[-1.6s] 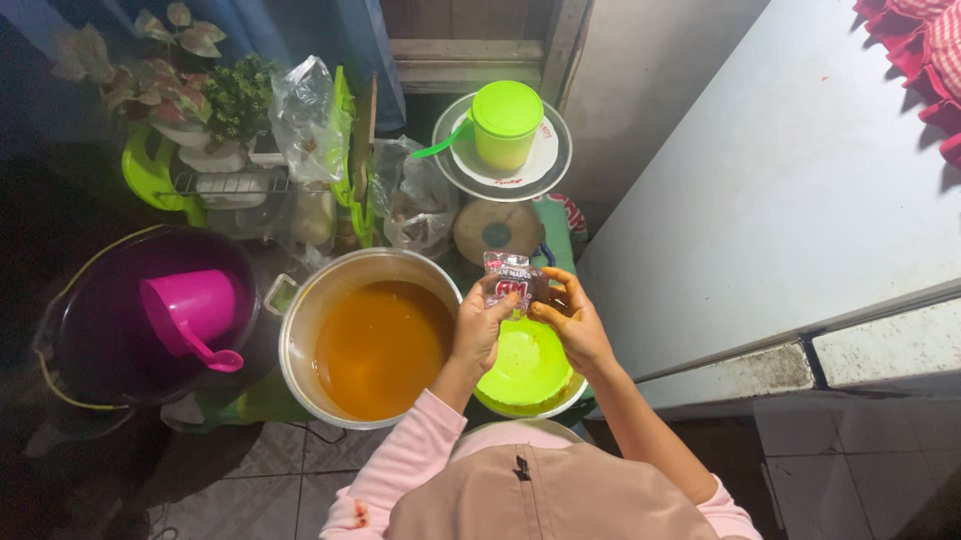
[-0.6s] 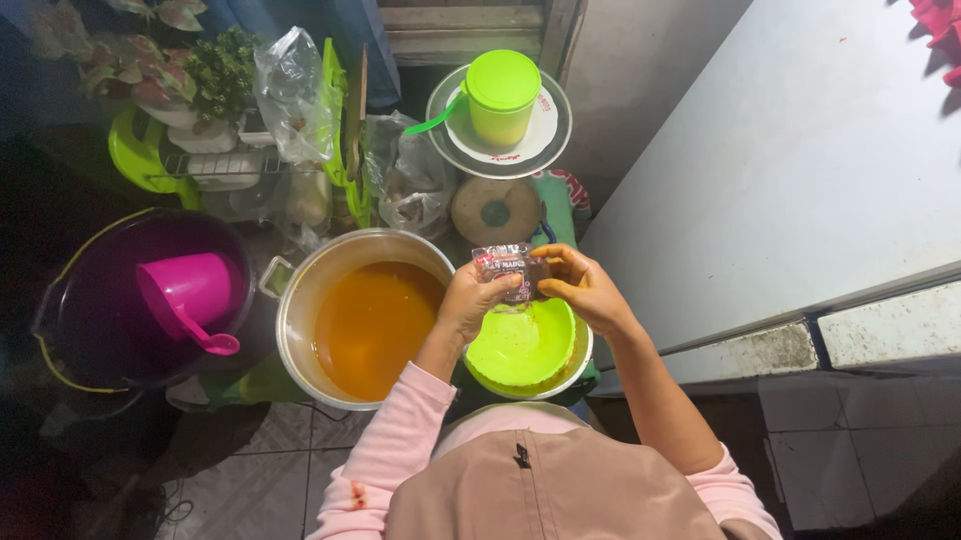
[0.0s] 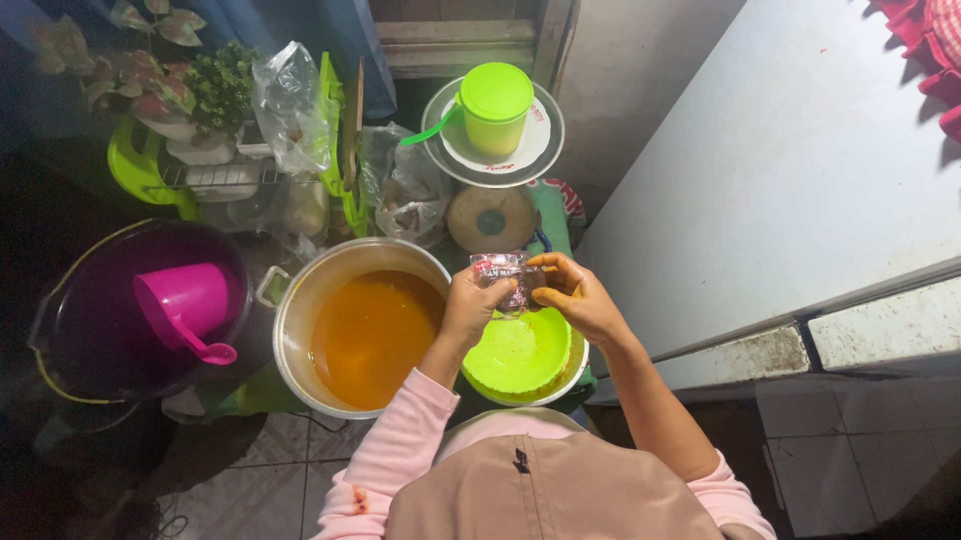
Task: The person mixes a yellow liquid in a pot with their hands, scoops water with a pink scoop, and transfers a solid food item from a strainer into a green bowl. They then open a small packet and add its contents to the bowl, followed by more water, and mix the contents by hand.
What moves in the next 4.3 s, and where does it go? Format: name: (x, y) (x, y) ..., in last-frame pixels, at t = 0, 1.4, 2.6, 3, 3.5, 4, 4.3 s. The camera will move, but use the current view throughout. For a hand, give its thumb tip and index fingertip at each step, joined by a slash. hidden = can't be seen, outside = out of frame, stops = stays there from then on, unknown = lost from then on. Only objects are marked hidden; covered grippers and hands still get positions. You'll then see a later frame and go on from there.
small printed plastic packet: (503, 280) (507, 277) (501, 282) (493, 277) (474, 275) (476, 279) (479, 289)
dark brown lump of tamarind paste: hidden hidden (530, 286) (529, 280) (524, 280) (520, 312) (519, 343)
left hand: (511, 283)/(515, 267) (518, 292)/(519, 261) (513, 298)/(516, 265) (507, 292)/(504, 258) (498, 285)/(482, 257) (482, 272)/(479, 257) (489, 288)/(485, 273)
right hand: (535, 294)/(528, 267) (536, 290)/(533, 265) (543, 290)/(533, 267) (547, 285)/(537, 262) (538, 283)/(540, 263) (529, 314)/(527, 292) (521, 342)/(525, 327)

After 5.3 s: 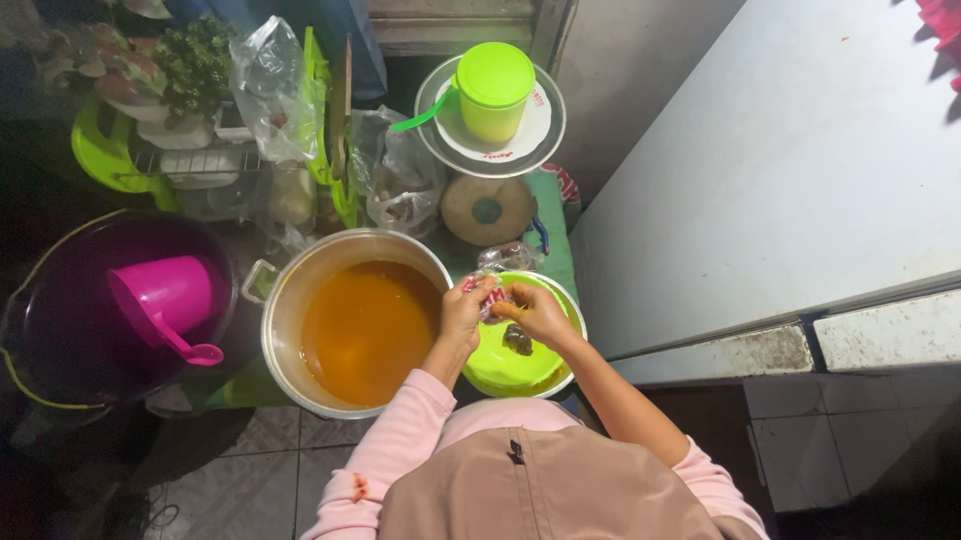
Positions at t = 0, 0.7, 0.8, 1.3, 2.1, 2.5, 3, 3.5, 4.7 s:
small printed plastic packet: (486, 295) (511, 245) (513, 245) (504, 248) (509, 247) (493, 244) stops
pink plastic water scoop: (162, 301) (162, 301) (162, 301) (162, 301) (162, 301) (162, 301) (162, 301) (162, 301) (205, 265)
left hand: (489, 278)/(489, 273) (504, 264)/(500, 255) (503, 262)/(496, 252) (481, 260)/(489, 253) (497, 277)/(500, 267) (496, 315)/(485, 278) (390, 320)/(347, 287) (212, 325)/(153, 301) (184, 297)/(197, 304)
right hand: (496, 307)/(496, 300) (539, 243)/(538, 236) (538, 244)/(537, 238) (525, 249)/(520, 245) (519, 273)/(515, 264) (506, 328)/(499, 299) (410, 317)/(402, 272) (258, 318)/(241, 269) (199, 316)/(199, 283)

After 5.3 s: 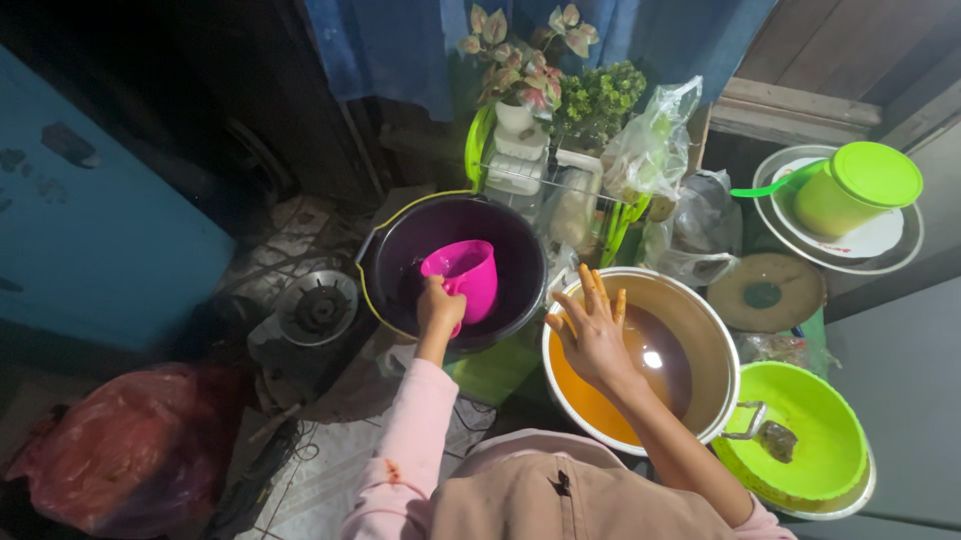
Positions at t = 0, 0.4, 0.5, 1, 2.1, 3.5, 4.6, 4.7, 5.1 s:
pink plastic water scoop: (461, 279) (448, 263) (450, 256) (531, 234) (798, 368) (839, 393) stops
left hand: (457, 296)/(443, 284) (450, 310)/(452, 289) (450, 309)/(454, 289) (499, 309)/(505, 278) (713, 405)/(750, 391) (797, 431)/(793, 422) (796, 442)/(791, 429) (795, 444)/(789, 432) (797, 453)/(789, 443)
right hand: (550, 323)/(554, 296) (556, 320)/(562, 293) (555, 318)/(562, 292) (610, 300)/(613, 284) (791, 394)/(782, 383) (782, 413)/(773, 400) stops

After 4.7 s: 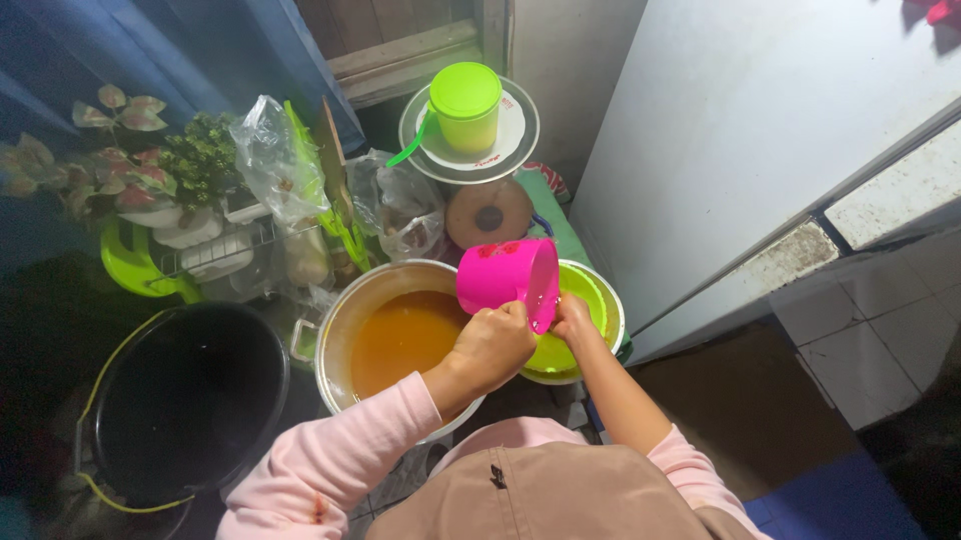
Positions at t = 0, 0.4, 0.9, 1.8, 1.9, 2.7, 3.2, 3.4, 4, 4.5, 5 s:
pink plastic water scoop: (509, 282) (512, 280) (510, 277) (503, 268) (503, 265) (520, 266) (483, 253) (453, 260) (285, 318) (178, 387) (206, 384)
left hand: (511, 337)/(505, 329) (517, 342)/(510, 337) (516, 342)/(509, 336) (510, 341)/(504, 329) (508, 339)/(502, 327) (513, 345)/(511, 329) (455, 332)/(463, 307) (425, 348)/(428, 323) (295, 414)/(284, 390) (186, 464)/(166, 446) (201, 440)/(181, 424)
right hand: (552, 286)/(539, 283) (551, 285)/(538, 281) (548, 285)/(545, 288) (541, 302)/(534, 298) (546, 305)/(540, 301) (553, 312)/(547, 307) (551, 315)/(550, 309) (544, 304)/(537, 297) (403, 317)/(398, 269) (267, 374)/(240, 329) (235, 395)/(209, 352)

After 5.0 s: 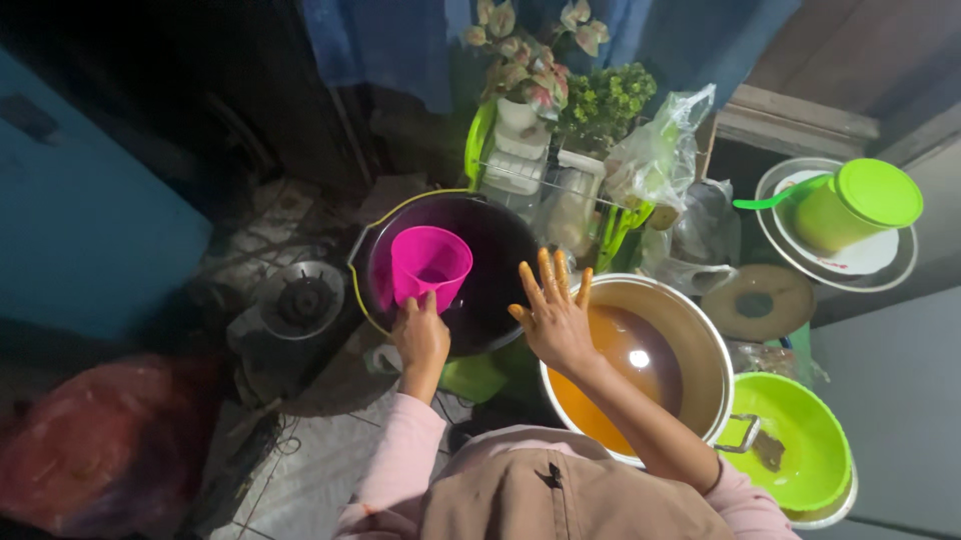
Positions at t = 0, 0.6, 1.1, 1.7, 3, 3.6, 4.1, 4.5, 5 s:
dark brown lump of tamarind paste: (767, 450) (767, 450) (767, 450) (767, 450) (815, 453) (638, 436) (606, 431) (604, 429) (597, 421)
lime green plastic bowl: (781, 444) (781, 444) (781, 444) (760, 439) (786, 433) (628, 423) (600, 422) stops
left hand: (433, 315)/(428, 292) (574, 305)/(573, 254) (739, 391)/(763, 343) (769, 444)/(780, 427) (766, 421)/(751, 390) (585, 407)/(577, 380) (544, 415)/(545, 378) stops
right hand: (513, 310)/(525, 264) (580, 312)/(608, 273) (748, 387)/(790, 359) (775, 439)/(794, 419) (871, 432)/(878, 432) (696, 413)/(701, 404) (661, 407)/(675, 397) (589, 453)/(580, 412) (592, 419)/(595, 408)

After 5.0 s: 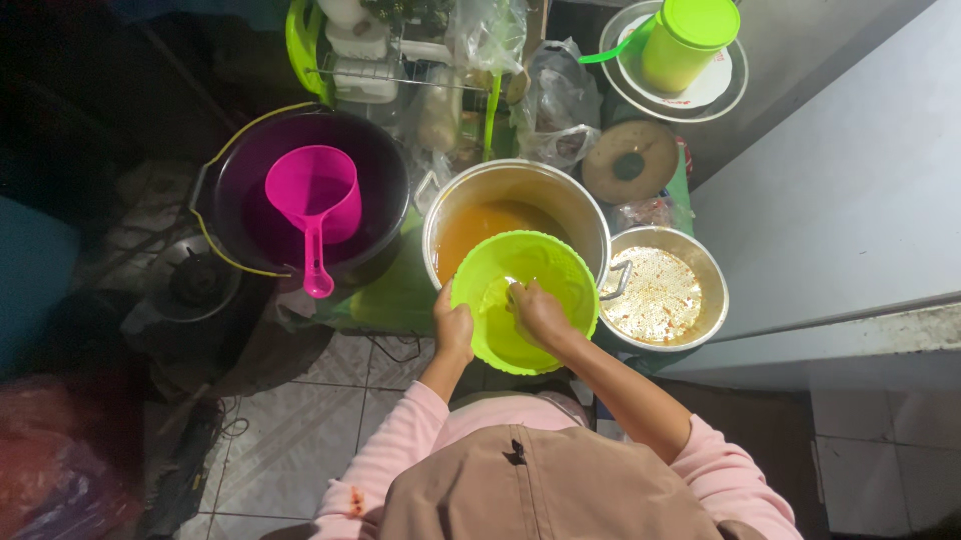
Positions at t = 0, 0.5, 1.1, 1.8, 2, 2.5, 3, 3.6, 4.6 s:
dark brown lump of tamarind paste: (515, 305) (510, 307) (504, 301) (506, 301) (507, 301) (506, 298) (505, 299) (515, 329) (513, 301)
right hand: (511, 305)/(513, 294) (503, 304)/(517, 310) (505, 306)/(513, 298) (523, 294)/(523, 292) (516, 302)/(521, 297) (527, 291)/(529, 291) (497, 328)/(493, 285) (526, 318)/(523, 312) (519, 300)/(523, 295)

